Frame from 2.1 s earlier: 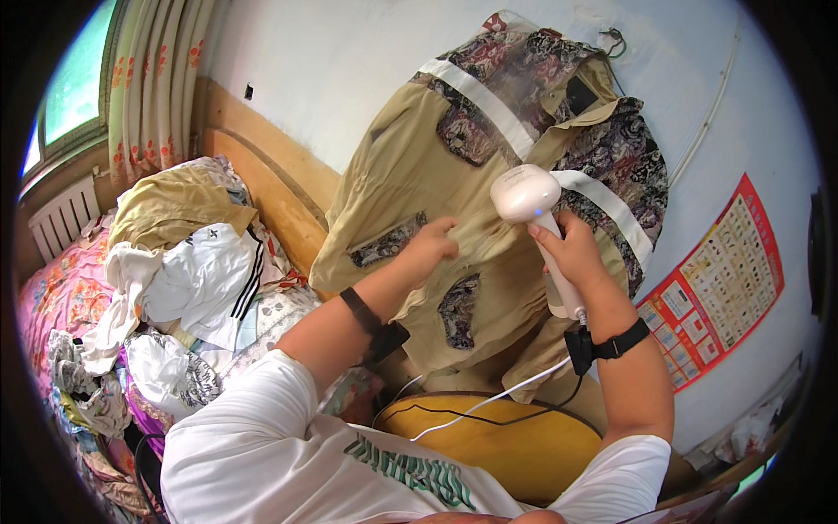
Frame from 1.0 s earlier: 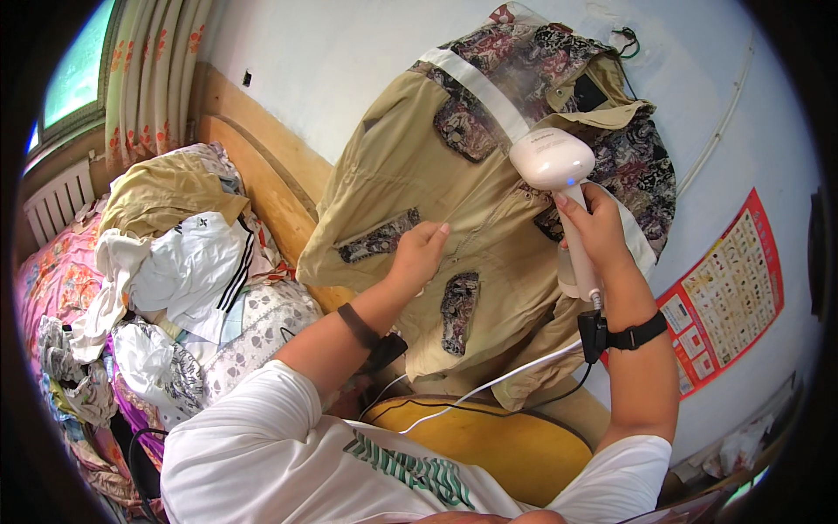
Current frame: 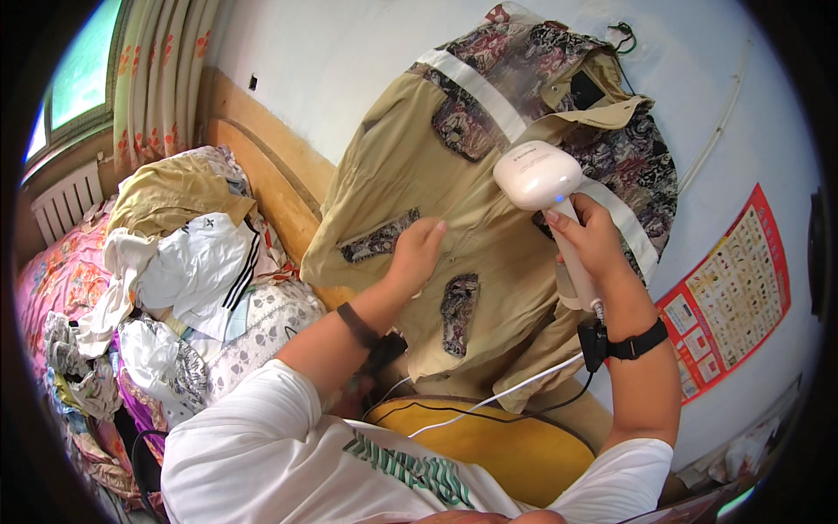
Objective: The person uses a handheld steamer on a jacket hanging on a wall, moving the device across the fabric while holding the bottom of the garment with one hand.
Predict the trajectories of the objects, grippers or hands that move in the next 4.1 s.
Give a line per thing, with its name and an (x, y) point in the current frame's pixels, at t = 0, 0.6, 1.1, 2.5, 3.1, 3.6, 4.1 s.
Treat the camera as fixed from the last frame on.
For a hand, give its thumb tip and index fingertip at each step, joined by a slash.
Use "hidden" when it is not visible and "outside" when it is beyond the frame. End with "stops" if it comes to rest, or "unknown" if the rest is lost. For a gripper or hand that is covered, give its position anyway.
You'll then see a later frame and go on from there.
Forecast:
white handheld garment steamer: (547, 194) (564, 187) (560, 188) (551, 188) (578, 183) (548, 218) (521, 248)
left hand: (445, 220)/(445, 222) (481, 191)/(480, 195) (483, 179)/(482, 181) (467, 189)/(462, 193) (453, 222)/(448, 221) (437, 250)/(433, 248) (438, 217)/(441, 213)
right hand: (551, 209)/(556, 212) (562, 208)/(566, 211) (561, 205)/(565, 208) (556, 203)/(558, 207) (578, 200)/(573, 202) (548, 236)/(548, 230) (523, 271)/(526, 259)

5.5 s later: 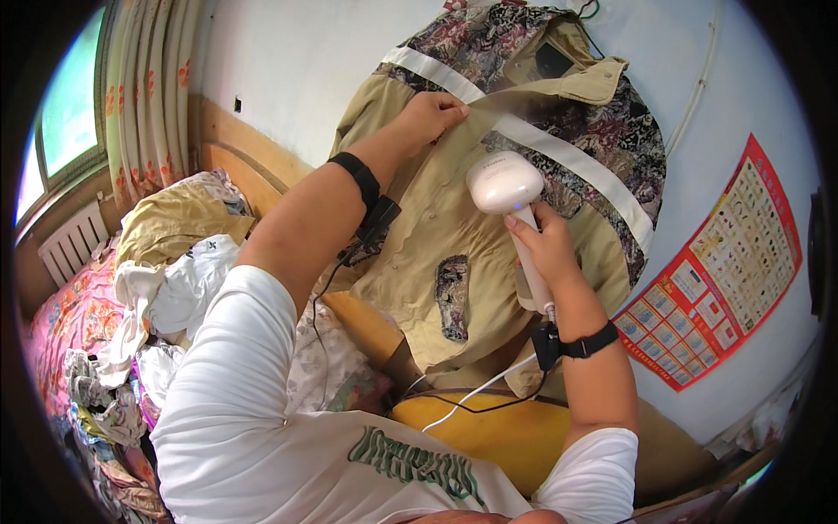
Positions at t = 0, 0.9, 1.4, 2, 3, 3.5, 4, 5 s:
white handheld garment steamer: (512, 200) (499, 203) (494, 204) (479, 215) (496, 194) (483, 214) (472, 220) (461, 261)
khaki jacket with patterned panels: (482, 177) (483, 168) (486, 169) (490, 164) (490, 160) (493, 162) (490, 168) (489, 195)
left hand: (466, 110)/(466, 115) (464, 114)/(460, 112) (466, 111)/(461, 111) (466, 110)/(460, 108) (465, 108)/(459, 107) (465, 105)/(459, 107) (466, 116)/(462, 111) (408, 250)/(405, 239)
right hand: (507, 217)/(516, 220) (491, 222)/(498, 218) (485, 222)/(491, 219) (472, 232)/(482, 228) (487, 210)/(494, 200) (474, 230)/(485, 230) (461, 238)/(473, 242) (447, 272)/(458, 273)

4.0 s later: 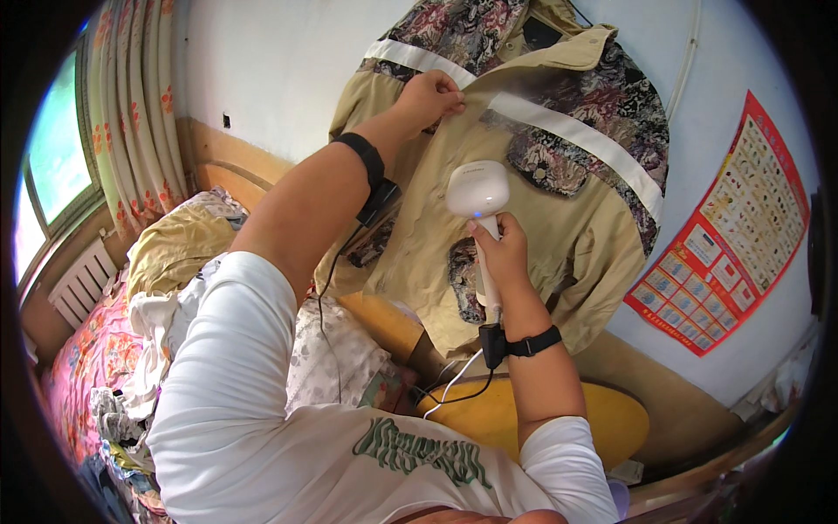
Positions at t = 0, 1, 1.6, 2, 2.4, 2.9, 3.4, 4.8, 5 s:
white handheld garment steamer: (481, 206) (474, 248) (453, 262) (440, 261) (437, 266) (436, 257) (488, 263) (526, 262) (528, 269)
khaki jacket with patterned panels: (492, 151) (494, 177) (489, 182) (491, 191) (498, 190) (495, 185) (494, 193) (496, 183) (492, 184)
left hand: (462, 101)/(458, 96) (419, 242)/(415, 231) (408, 262)/(408, 257) (411, 287)/(411, 287) (410, 300)/(408, 298) (402, 297)/(400, 300) (433, 254)/(431, 252) (432, 222)/(429, 217) (401, 180)/(398, 180)
right hand: (471, 226)/(485, 228) (461, 261)/(472, 261) (446, 277)/(459, 267) (435, 277)/(452, 272) (438, 282)/(453, 276) (434, 276)/(451, 270) (478, 282)/(494, 278) (516, 281)/(526, 278) (520, 284)/(529, 280)

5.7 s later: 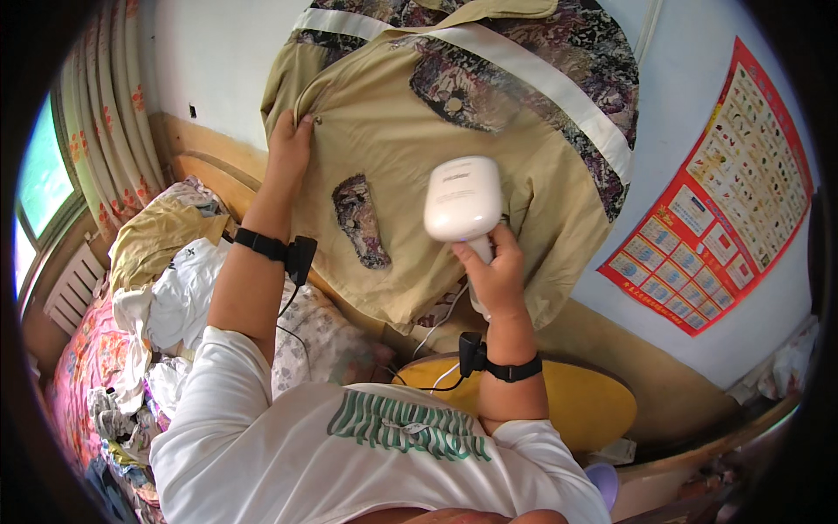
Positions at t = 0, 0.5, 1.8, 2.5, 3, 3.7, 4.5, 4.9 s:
white handheld garment steamer: (467, 221) (471, 232) (459, 226) (422, 263) (437, 262) (426, 273) (441, 276) (458, 274)
khaki jacket with patterned panels: (439, 136) (439, 136) (437, 142) (441, 141) (438, 147) (442, 152) (440, 155) (442, 145)
left hand: (310, 112)/(310, 115) (312, 106)/(308, 114) (319, 125)/(316, 123) (318, 125)/(319, 124) (323, 134)/(317, 136) (318, 160)/(312, 166) (308, 156)/(309, 161) (305, 147)/(309, 146)
right hand: (462, 241)/(476, 228) (464, 251)/(477, 238) (444, 247)/(456, 241) (423, 291)/(442, 263) (433, 284)/(452, 277) (423, 291)/(442, 289) (469, 278)/(480, 264) (484, 275)/(505, 248)

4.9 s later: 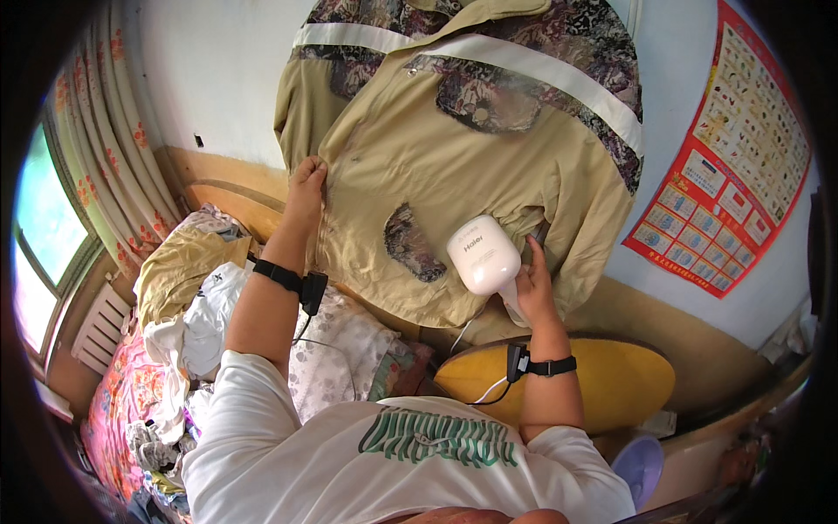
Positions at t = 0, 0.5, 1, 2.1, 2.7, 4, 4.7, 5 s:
white handheld garment steamer: (491, 267) (490, 247) (513, 266) (509, 286) (491, 284) (489, 242) (473, 261) (473, 260)
left hand: (325, 162)/(329, 161) (364, 155)/(361, 147) (333, 108)/(330, 110) (334, 172)/(334, 183) (305, 151)/(309, 165) (299, 178)/(301, 192) (310, 211)/(307, 207) (322, 222)/(307, 195)
right hand: (516, 265)/(532, 236) (517, 240)/(513, 240) (543, 245)/(541, 250) (530, 293)/(518, 297) (486, 308)/(491, 286) (477, 263)/(487, 246) (468, 282)/(473, 267) (465, 283)/(471, 265)

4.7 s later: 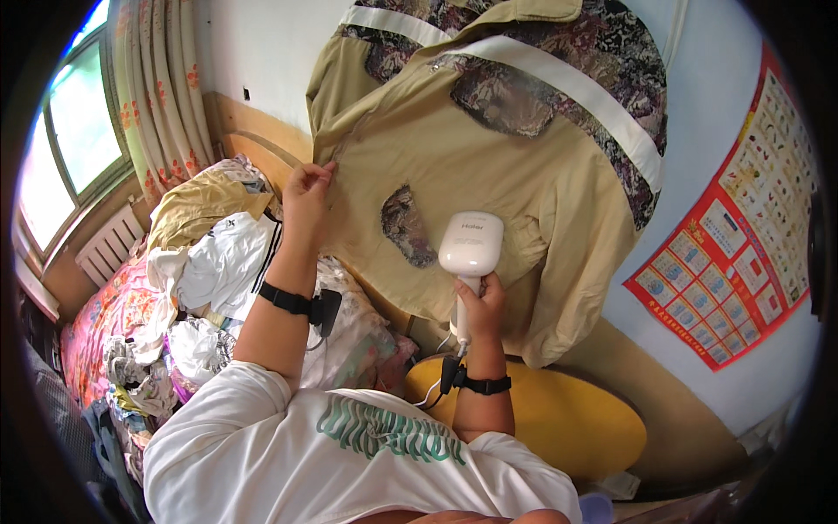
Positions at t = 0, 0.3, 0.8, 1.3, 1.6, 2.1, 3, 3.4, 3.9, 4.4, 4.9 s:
white handheld garment steamer: (469, 262) (469, 262) (459, 254) (407, 251) (407, 242) (399, 230) (411, 260) (424, 271) (448, 273) (474, 255) (476, 252)
left hand: (323, 175)/(321, 171) (332, 189)/(324, 160) (330, 192)/(324, 161) (328, 193)/(331, 167) (322, 203)/(331, 179) (319, 199)/(327, 177) (316, 180)/(321, 158) (319, 183)/(323, 158) (316, 183)/(319, 156) (330, 183)/(334, 155) (344, 179)/(344, 148)
right hand: (458, 281)/(468, 268) (456, 282)/(467, 266) (446, 278)/(455, 263) (409, 278)/(416, 259) (401, 267)/(410, 249) (393, 255)/(407, 241) (410, 286)/(419, 270) (419, 294)/(430, 286) (440, 297)/(450, 291) (459, 273)/(472, 268) (460, 272)/(473, 270)

